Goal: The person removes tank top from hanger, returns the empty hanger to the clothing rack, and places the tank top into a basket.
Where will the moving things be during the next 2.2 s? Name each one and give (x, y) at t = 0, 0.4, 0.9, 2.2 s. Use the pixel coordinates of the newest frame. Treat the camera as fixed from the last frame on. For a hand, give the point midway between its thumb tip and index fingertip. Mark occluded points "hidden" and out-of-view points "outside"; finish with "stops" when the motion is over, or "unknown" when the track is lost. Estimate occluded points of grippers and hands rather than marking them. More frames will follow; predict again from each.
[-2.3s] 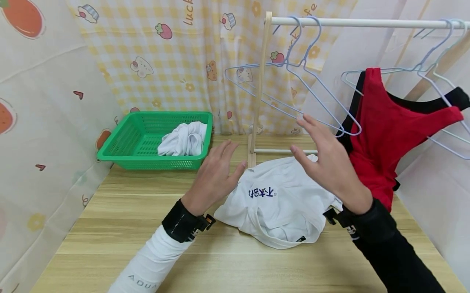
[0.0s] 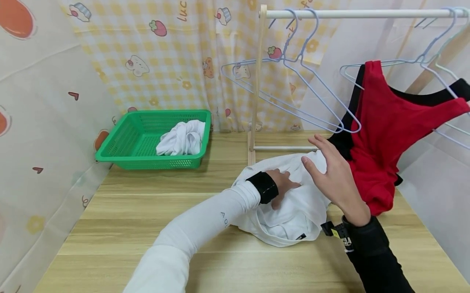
white T-shirt with blue lettering: (283, 201) (283, 208) (283, 211) (263, 143)
left hand: (287, 197) (286, 204) (282, 203) (266, 116)
right hand: (305, 149) (306, 148) (307, 148) (316, 147)

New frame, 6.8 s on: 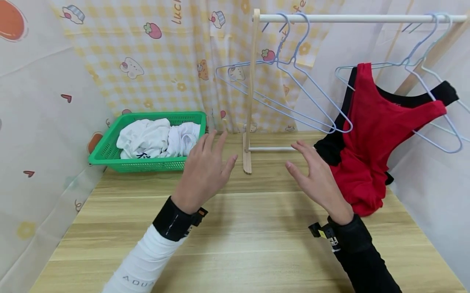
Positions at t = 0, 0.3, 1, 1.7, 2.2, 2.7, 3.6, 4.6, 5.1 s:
red tank top: (376, 135) (376, 135) (376, 135) (376, 135) (376, 135) (372, 135) (369, 129) (357, 171) (345, 177)
blue wire hanger: (400, 92) (400, 92) (400, 92) (400, 92) (400, 92) (400, 92) (404, 79) (368, 152) (344, 167)
left hand: (227, 143) (229, 149) (226, 148) (232, 152) (234, 154) stops
right hand: (287, 154) (287, 155) (317, 135) (385, 69) (415, 58) (408, 71) (418, 49) (381, 132) (356, 154)

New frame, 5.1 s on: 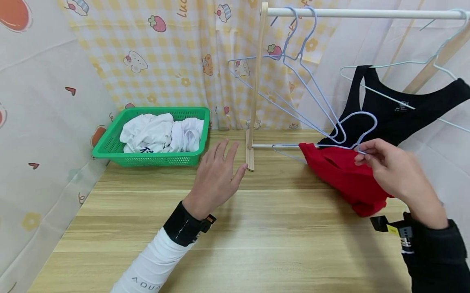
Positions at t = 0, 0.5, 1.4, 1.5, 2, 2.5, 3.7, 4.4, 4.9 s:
red tank top: (351, 177) (334, 177) (300, 195) (300, 195) (300, 190) (293, 184) (297, 196) (303, 196) (303, 196)
blue wire hanger: (350, 166) (326, 168) (286, 169) (286, 169) (295, 167) (303, 165) (283, 145) (336, 117) (402, 88)
right hand: (362, 153) (333, 156) (290, 155) (290, 154) (304, 152) (316, 149) (305, 137) (371, 105) (439, 61)

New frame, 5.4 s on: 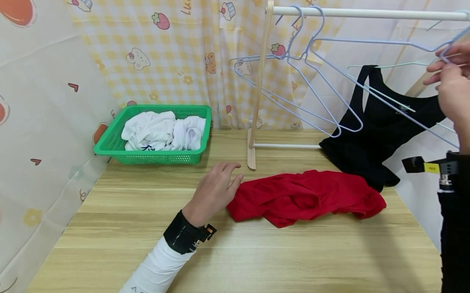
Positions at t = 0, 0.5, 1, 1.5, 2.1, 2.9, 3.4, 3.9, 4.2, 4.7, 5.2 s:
red tank top: (304, 197) (304, 197) (304, 197) (304, 197) (304, 197) (304, 197) (304, 197) (315, 196) (313, 195) (310, 195) (299, 196)
blue wire hanger: (389, 76) (374, 65) (333, 75) (322, 85) stops
left hand: (239, 173) (241, 173) (242, 173) (242, 172) (244, 170) (271, 160) (307, 190) (308, 206) (308, 205) (300, 203) (291, 195)

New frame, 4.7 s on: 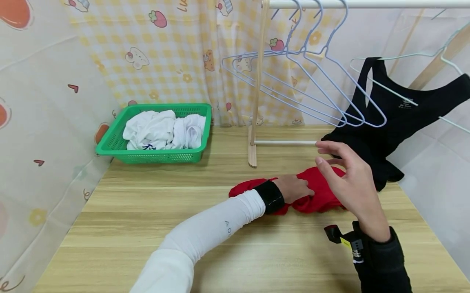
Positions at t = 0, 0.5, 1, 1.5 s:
red tank top: (311, 192) (299, 193) (262, 174) (220, 120)
left hand: (302, 200) (292, 192) (266, 149) (224, 90)
right hand: (316, 151) (316, 155) (319, 160) (318, 162)

